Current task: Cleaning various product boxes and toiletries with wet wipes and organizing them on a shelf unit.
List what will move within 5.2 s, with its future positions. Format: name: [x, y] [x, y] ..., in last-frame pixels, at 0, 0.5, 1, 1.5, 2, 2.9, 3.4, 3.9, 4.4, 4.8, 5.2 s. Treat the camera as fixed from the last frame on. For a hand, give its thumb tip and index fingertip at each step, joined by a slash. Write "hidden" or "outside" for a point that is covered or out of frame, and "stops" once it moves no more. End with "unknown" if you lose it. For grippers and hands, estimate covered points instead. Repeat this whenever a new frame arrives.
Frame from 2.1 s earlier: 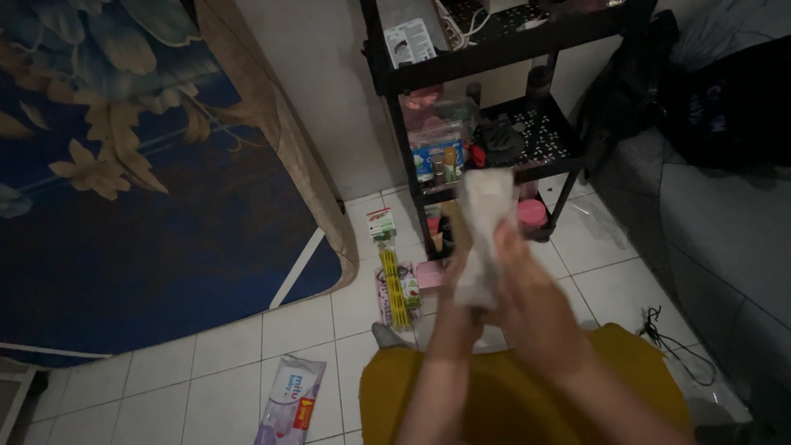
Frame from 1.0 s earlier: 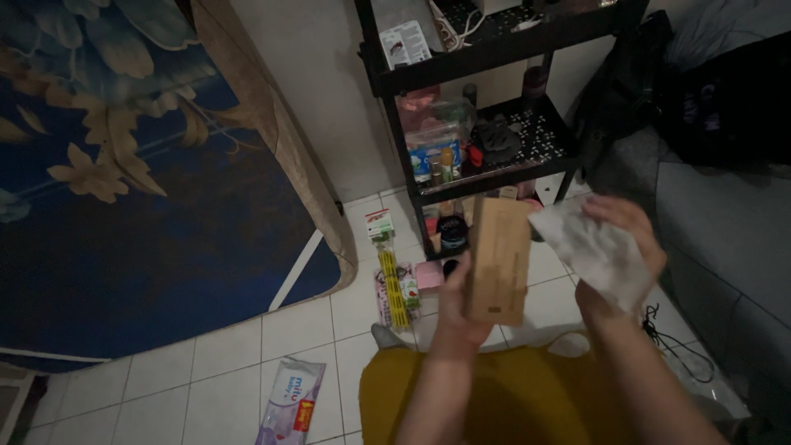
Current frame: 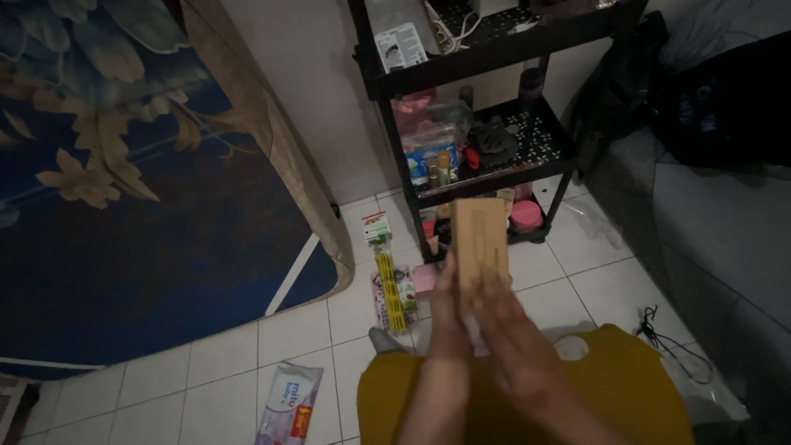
white wet wipe: [486, 307] [493, 310] [477, 307] [542, 309] [569, 221] [588, 247] [548, 270] [520, 292] [510, 342] [505, 318] [502, 292]
brown cardboard box: [481, 253] [493, 258] [483, 253] [479, 255] [516, 267] [460, 248] [451, 245] [492, 280] [487, 311] [481, 302] [481, 306]
left hand: [452, 257]/[472, 238] [464, 264]/[501, 258] [459, 262]/[492, 248] [448, 248]/[486, 240] [513, 281]/[509, 253] [435, 253]/[449, 229] [434, 254]/[421, 235] [486, 281]/[470, 263] [497, 325]/[489, 320] [495, 317]/[478, 309] [492, 283]/[488, 282]
right hand: [501, 343]/[485, 296] [490, 345]/[486, 302] [486, 331]/[485, 275] [547, 324]/[531, 301] [587, 224]/[571, 221] [590, 258]/[591, 227] [556, 272]/[538, 257] [502, 293]/[506, 268] [501, 324]/[496, 317] [496, 312]/[507, 299] [507, 285]/[506, 278]

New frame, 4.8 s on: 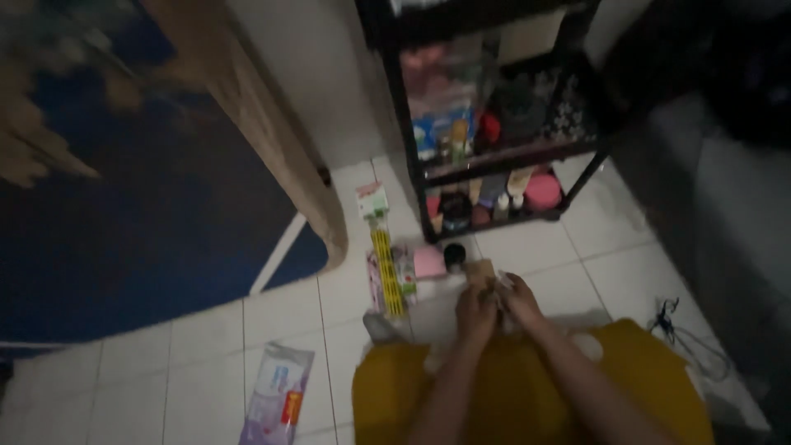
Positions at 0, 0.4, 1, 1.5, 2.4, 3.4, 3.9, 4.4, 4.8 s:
white wet wipe: [504, 294] [510, 277] outside outside [621, 126] [361, 326] [381, 324] [404, 322] [496, 292]
stack of phone cases: outside outside outside outside [539, 69] [322, 342] [327, 328] [323, 318] [323, 318]
left hand: [495, 296]/[478, 286] [501, 269]/[495, 266] outside [450, 48]/outside [514, 157]/[492, 100] [324, 356]/[324, 343] [326, 344]/[324, 337] [390, 308]/[383, 296] [475, 290]/[465, 293]
right hand: [496, 287]/[507, 273] [515, 269]/[514, 261] outside outside [570, 133]/[582, 103] [351, 339]/[358, 323] [354, 334]/[372, 322] [407, 294]/[404, 291] [529, 250]/[520, 254]

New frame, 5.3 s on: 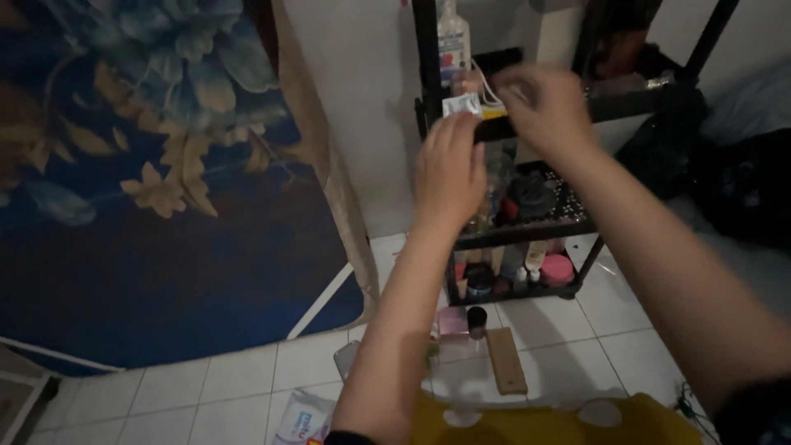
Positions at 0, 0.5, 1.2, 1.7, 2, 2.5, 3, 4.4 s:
white wet wipe: [519, 94] [499, 194] [478, 297] [381, 409] [377, 391] [498, 287] hidden [530, 72]
silver blister pack: [461, 106] [460, 82] [432, 286] [354, 387] [355, 380] [358, 386] stops
clear bottle with white cap: [452, 44] [452, 44] [452, 44] [452, 44] [452, 44] [452, 44] [452, 44] [510, 9]
small pinkish bottle: [466, 83] [466, 83] [466, 83] [466, 83] [466, 83] [466, 83] hidden outside
left hand: [481, 145]/[478, 123] [467, 158]/[471, 113] [437, 302]/[439, 299] [347, 396]/[341, 397] [348, 394]/[335, 392] [453, 293]/[450, 281] [489, 74]/[492, 39] [492, 48]/[482, 31]
right hand: [500, 93]/[501, 78] [471, 93]/[484, 92] [454, 293]/[456, 289] [374, 388]/[371, 383] [372, 383]/[370, 367] [502, 271]/[490, 269] [472, 81]/[468, 64] outside

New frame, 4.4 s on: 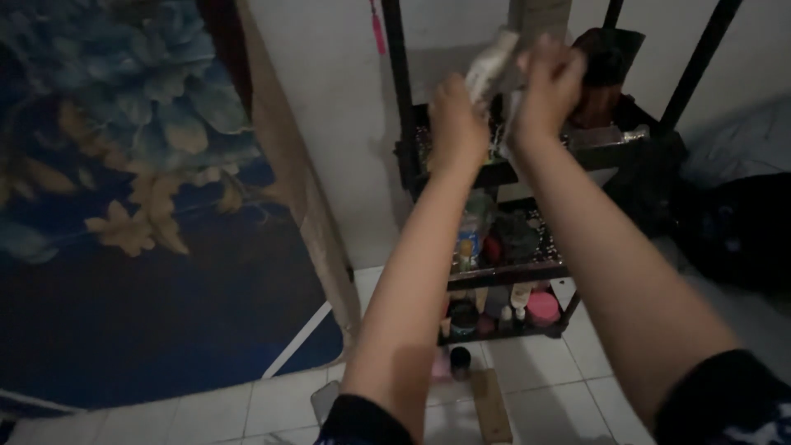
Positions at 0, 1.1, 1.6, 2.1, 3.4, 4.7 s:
white wet wipe: [510, 126] [574, 383] [554, 390] [534, 397] outside hidden
clear bottle with white cap: [487, 74] [528, 358] [532, 354] [520, 358] stops
small pinkish bottle: [534, 59] [567, 365] [555, 351] [544, 363] stops
left hand: [473, 104]/[464, 88] [532, 373]/[514, 363] [530, 364]/[522, 350] [551, 417]/[526, 385] outside/[492, 436] [510, 139]/[472, 74]
right hand: [543, 45]/[542, 56] [556, 376]/[568, 357] [546, 360]/[556, 345] [540, 394]/[537, 374] [534, 422]/[525, 432] [509, 54]/[571, 13]

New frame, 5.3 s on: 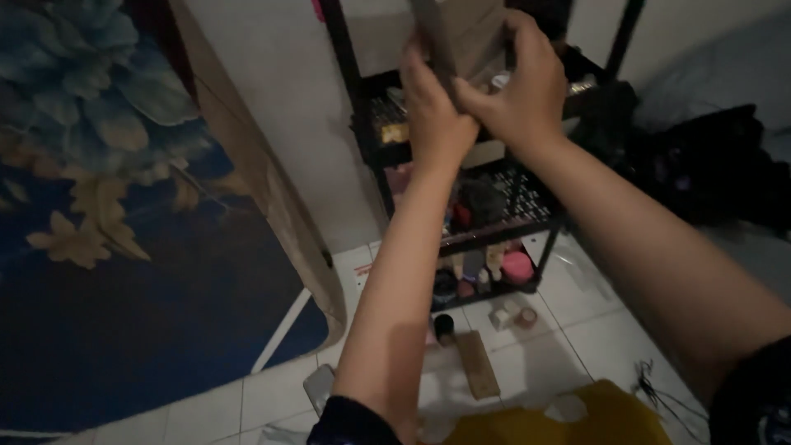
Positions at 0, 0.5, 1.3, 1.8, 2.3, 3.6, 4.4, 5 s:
white wet wipe: hidden hidden hidden hidden hidden hidden [548, 153] [557, 348]
tall gray product box: [463, 43] [421, 119] [455, 233] [516, 342] [516, 359] stops
white USB cable: [398, 99] [398, 99] [398, 99] [398, 99] [398, 99] [448, 119] [497, 72] [495, 327]
left hand: [483, 77]/[418, 29] [452, 159]/[379, 128] [482, 261]/[426, 226] [524, 350]/[497, 319] [511, 364]/[492, 330] [458, 139]/[426, 94] [474, 116]/[459, 80] [524, 328]/[531, 292]
right hand: [459, 77]/[500, 14] [454, 84]/[446, 64] unknown

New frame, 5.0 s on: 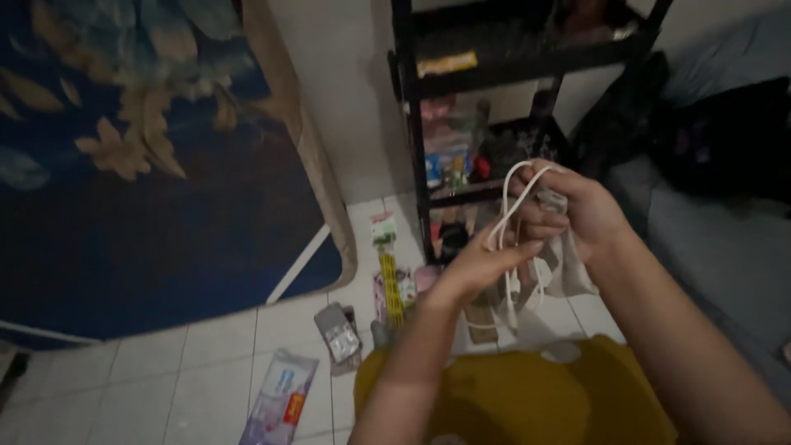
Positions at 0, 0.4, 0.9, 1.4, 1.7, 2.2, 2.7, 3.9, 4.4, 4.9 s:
white wet wipe: [565, 253] [559, 262] [534, 329] [536, 351] [537, 352] [532, 353] [530, 353] [499, 357] [440, 342] [355, 416]
white USB cable: [514, 229] [501, 252] [410, 244] [409, 315] [424, 309] [437, 308] [435, 308] [401, 302] [409, 313] [311, 407]
left hand: [535, 244]/[544, 217] [517, 251]/[510, 213] [431, 221]/[428, 224] [416, 271]/[400, 264] [429, 270]/[418, 268] [445, 273]/[434, 266] [442, 272]/[437, 266] [403, 267]/[403, 264] [392, 296]/[366, 282] [311, 408]/[299, 392]
right hand: [541, 171]/[528, 187] [551, 204]/[529, 186] [488, 325]/[500, 290] [501, 328]/[507, 306] [516, 314]/[514, 307] [524, 292]/[524, 303] [520, 296]/[518, 279] [496, 284]/[482, 278] [412, 312]/[409, 305] [326, 395]/[326, 402]

